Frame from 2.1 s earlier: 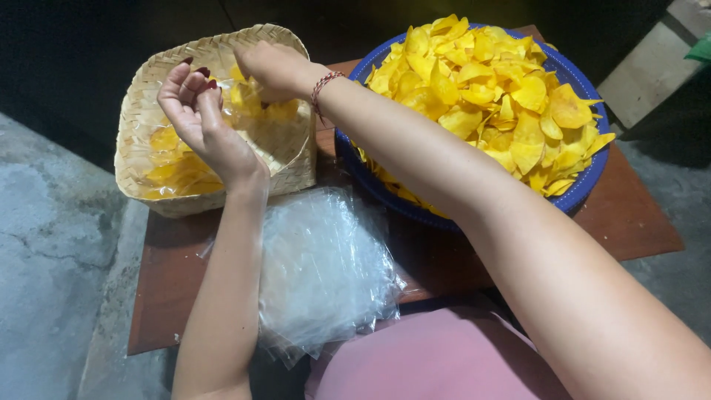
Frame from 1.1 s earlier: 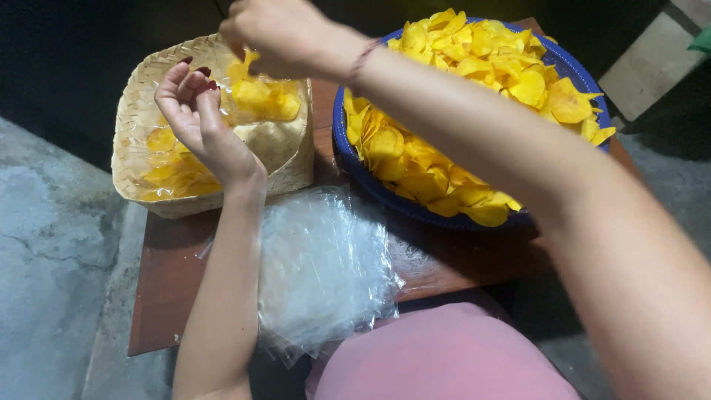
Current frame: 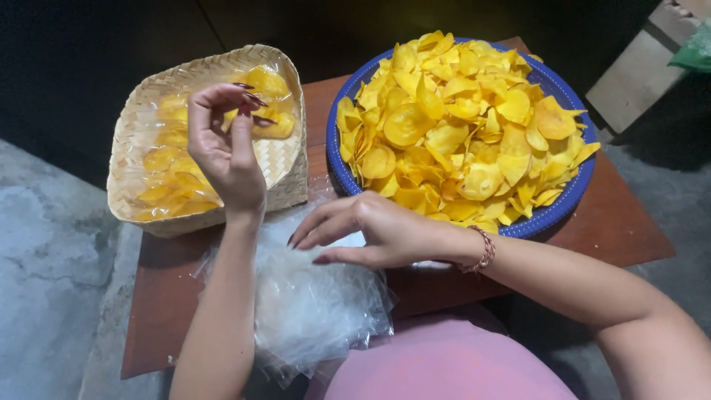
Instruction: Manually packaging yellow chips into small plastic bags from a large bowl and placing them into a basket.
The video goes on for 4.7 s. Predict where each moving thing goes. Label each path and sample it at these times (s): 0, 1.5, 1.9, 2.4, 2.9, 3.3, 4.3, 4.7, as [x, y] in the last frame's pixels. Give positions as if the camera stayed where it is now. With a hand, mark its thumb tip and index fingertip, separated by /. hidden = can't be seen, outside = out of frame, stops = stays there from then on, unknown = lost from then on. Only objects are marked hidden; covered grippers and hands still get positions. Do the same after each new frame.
small clear plastic bag: [328, 239] [372, 198] [366, 173] [381, 162] [371, 159] [361, 158] [356, 131] [361, 159]
yellow chip: hidden hidden hidden hidden hidden hidden [464, 71] [411, 71]
left hand: [245, 107]/[237, 91] [336, 168]/[336, 142] [327, 136]/[323, 108] [329, 137]/[333, 124] [334, 139]/[338, 128] [355, 164]/[353, 120] [326, 134]/[329, 125] [351, 158]/[359, 151]
right hand: [314, 258]/[296, 252] [392, 152]/[377, 132] [392, 144]/[382, 115] [398, 127]/[379, 107] [388, 167]/[379, 162] [383, 171]/[371, 161] [455, 77]/[455, 67] [442, 57]/[460, 58]

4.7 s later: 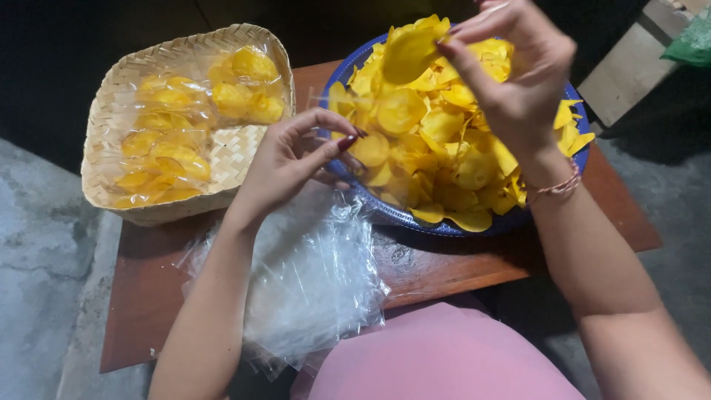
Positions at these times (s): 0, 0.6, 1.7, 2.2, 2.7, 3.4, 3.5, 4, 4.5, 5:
small clear plastic bag: [355, 147] [356, 178] [312, 74] [287, 71] [296, 68] [351, 97] [353, 102] [347, 103] [321, 84] [341, 110]
yellow chip: [409, 53] [377, 189] [315, 113] [297, 110] [301, 111] [334, 142] [343, 150] [338, 153] [316, 144] [339, 157]
yellow chip: hidden hidden hidden hidden [379, 151] [374, 97] [364, 111] [322, 120] [299, 109] [327, 123]
yellow chip: hidden hidden hidden hidden hidden hidden hidden hidden [394, 93] [394, 69]
left hand: [345, 146]/[353, 139] [358, 158]/[365, 146] [327, 114]/[327, 83] [285, 93]/[290, 66] [284, 92]/[296, 68] [330, 119]/[346, 95] [342, 130]/[358, 102] [342, 132]/[358, 98] [321, 115]/[328, 84] [349, 137]/[359, 102]
right hand: [442, 39]/[461, 41] [389, 167]/[391, 160] [410, 82]/[394, 65] [377, 164]/[368, 150] [376, 176]/[368, 145] [404, 88]/[403, 78] [389, 108]/[389, 98] [417, 82]/[400, 59] [410, 86]/[426, 77] [411, 63]/[430, 55]

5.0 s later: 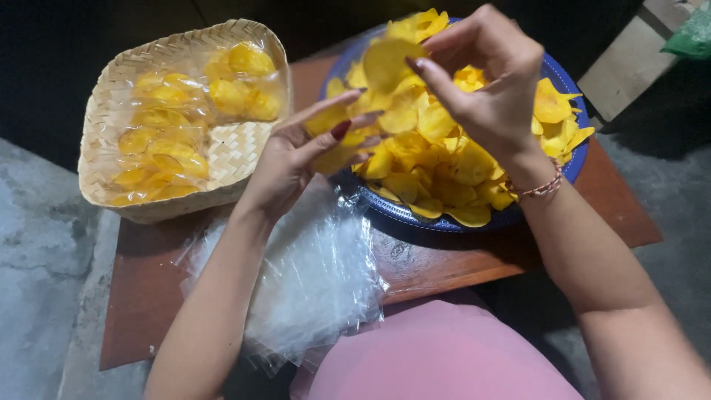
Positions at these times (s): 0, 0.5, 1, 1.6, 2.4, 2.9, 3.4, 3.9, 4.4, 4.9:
small clear plastic bag: [339, 106] [354, 131] [361, 128] [356, 137] [328, 84] [306, 79] [319, 83] [354, 125] [363, 139] [358, 135]
yellow chip: [337, 153] [353, 170] [355, 169] [358, 174] [341, 137] [319, 124] [328, 130] [354, 172] [361, 180] [352, 182]
yellow chip: [324, 119] [338, 137] [343, 137] hidden hidden hidden hidden hidden hidden hidden
yellow chip: [391, 63] [348, 115] [365, 88] [326, 133] [278, 115] [256, 104] [269, 105] [316, 126] [322, 132] [322, 134]
yellow chip: hidden hidden hidden hidden hidden [405, 113] [422, 67] [375, 111] [354, 120] [338, 136]
left hand: [346, 133]/[356, 98] [361, 153]/[374, 130] [362, 150]/[385, 128] [357, 159]/[364, 128] [323, 113]/[335, 77] [303, 99]/[309, 65] [318, 110]/[326, 78] [353, 151]/[369, 120] [358, 161]/[370, 129] [356, 164]/[364, 128]
right hand: [409, 58]/[427, 49] [382, 114]/[381, 89] [397, 93]/[401, 76] [382, 132]/[362, 119] [396, 85]/[420, 34] [391, 137]/[398, 99] [445, 48]/[448, 37] [397, 100]/[415, 69] [382, 119]/[403, 86] [374, 151]/[370, 134]

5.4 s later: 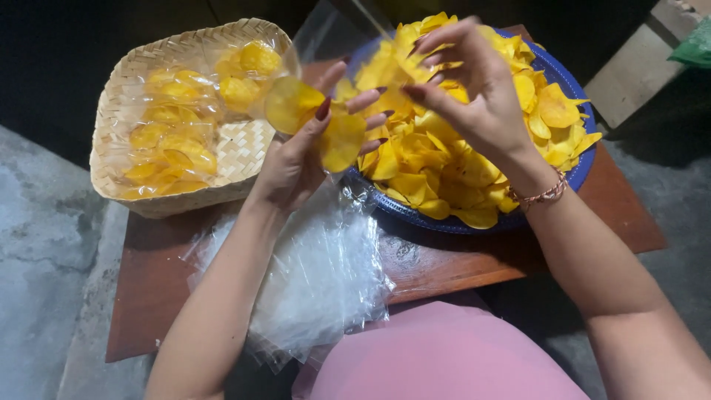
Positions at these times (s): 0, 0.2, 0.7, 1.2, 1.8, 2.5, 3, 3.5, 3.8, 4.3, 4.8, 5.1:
small clear plastic bag: [339, 94] [345, 98] [380, 108] [368, 112] [392, 131] [397, 172] [441, 83] [209, 34] [241, 115] [244, 115] [262, 118] [262, 118]
yellow chip: [342, 141] [353, 151] hidden hidden hidden hidden hidden hidden hidden hidden hidden hidden
yellow chip: [289, 104] [301, 119] hidden hidden hidden hidden hidden hidden hidden hidden hidden hidden
yellow chip: [306, 108] [318, 121] hidden hidden hidden hidden hidden hidden hidden hidden hidden hidden
left hand: [332, 114]/[346, 70] [344, 128]/[351, 71] [353, 141]/[367, 100] [348, 129]/[358, 105] [329, 127]/[337, 125] [355, 141]/[370, 109] [342, 126]/[366, 112] [146, 88]/[143, 66] [168, 87]/[162, 67] [191, 85]/[172, 65] [191, 84]/[174, 67] [204, 82]/[181, 63]
right hand: [412, 87]/[421, 53] [398, 101]/[413, 46] [420, 69]/[453, 19] [401, 113]/[382, 91] [433, 101]/[405, 107] [425, 172]/[391, 127] [471, 61]/[447, 47] [261, 60]/[228, 57] [263, 120]/[250, 107] [252, 110]/[243, 81] [255, 64]/[241, 35] [390, 115]/[378, 111]

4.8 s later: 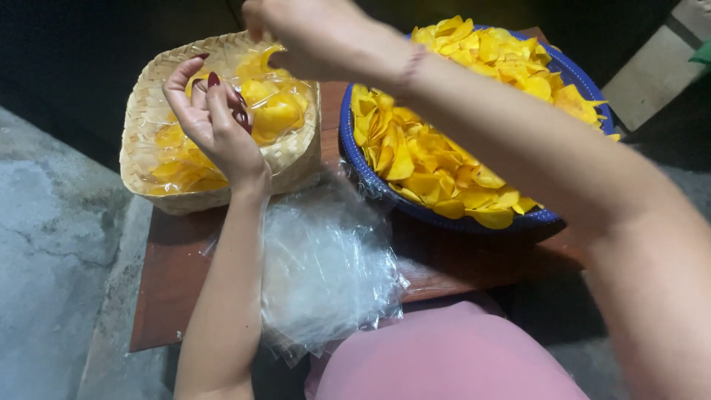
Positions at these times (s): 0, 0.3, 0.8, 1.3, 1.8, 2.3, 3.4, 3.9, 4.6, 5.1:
small clear plastic bag: hidden hidden [356, 213] [345, 146] [360, 103] [391, 176] [380, 194] [389, 101] [388, 123] [384, 116]
left hand: [215, 83]/[200, 67] [228, 81]/[208, 63] [283, 94]/[286, 78] [317, 95]/[337, 82] [340, 102]/[357, 98] [377, 149]/[376, 152] [387, 162]/[374, 168] [361, 119]/[369, 101] [340, 95]/[356, 81] [303, 80]/[345, 67]
right hand: [274, 64]/[262, 37] [404, 113]/[393, 109] [393, 210]/[382, 205] [411, 124]/[396, 124] [408, 110]/[400, 80] [402, 122]/[396, 122] [390, 154]/[394, 145] [439, 71]/[443, 72] [423, 111]/[380, 109] [437, 106]/[383, 79]

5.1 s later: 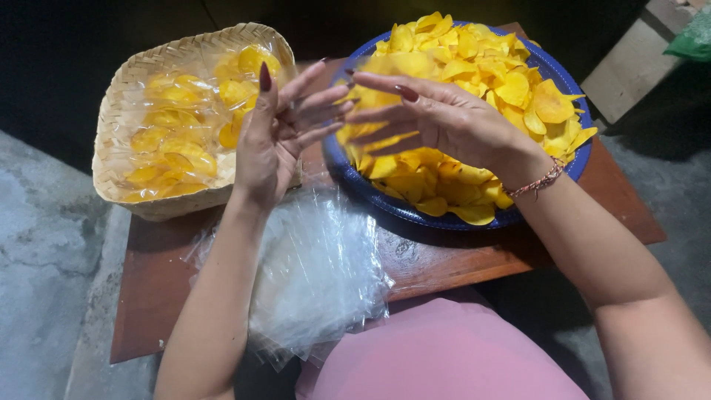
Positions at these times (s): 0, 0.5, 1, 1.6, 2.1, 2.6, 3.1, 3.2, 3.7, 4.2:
small clear plastic bag: [361, 117] [348, 127] [356, 148] [325, 118] [320, 117] [316, 114] [345, 132] [350, 136] [335, 112] [328, 109]
small yellow chip: hidden hidden hidden [407, 66] [399, 75] [364, 101] [332, 104] [331, 102] [309, 104] [305, 105]
yellow chip: hidden hidden hidden hidden hidden hidden hidden hidden [407, 82] [398, 50]
left hand: [275, 82]/[321, 67] [286, 111]/[256, 63] [338, 152]/[308, 60] [279, 108]/[275, 52] [271, 104]/[264, 49] [270, 101]/[261, 54] [312, 123]/[304, 66] [319, 127]/[312, 68] [283, 108]/[280, 61] [269, 102]/[281, 69]
right hand: [412, 106]/[359, 79] [383, 168]/[340, 141] [369, 223]/[330, 160] [429, 79]/[407, 43] [425, 79]/[412, 73] [409, 110]/[392, 107] [365, 179]/[332, 143] [364, 182]/[331, 141] [403, 95]/[396, 75] [457, 57]/[428, 58]

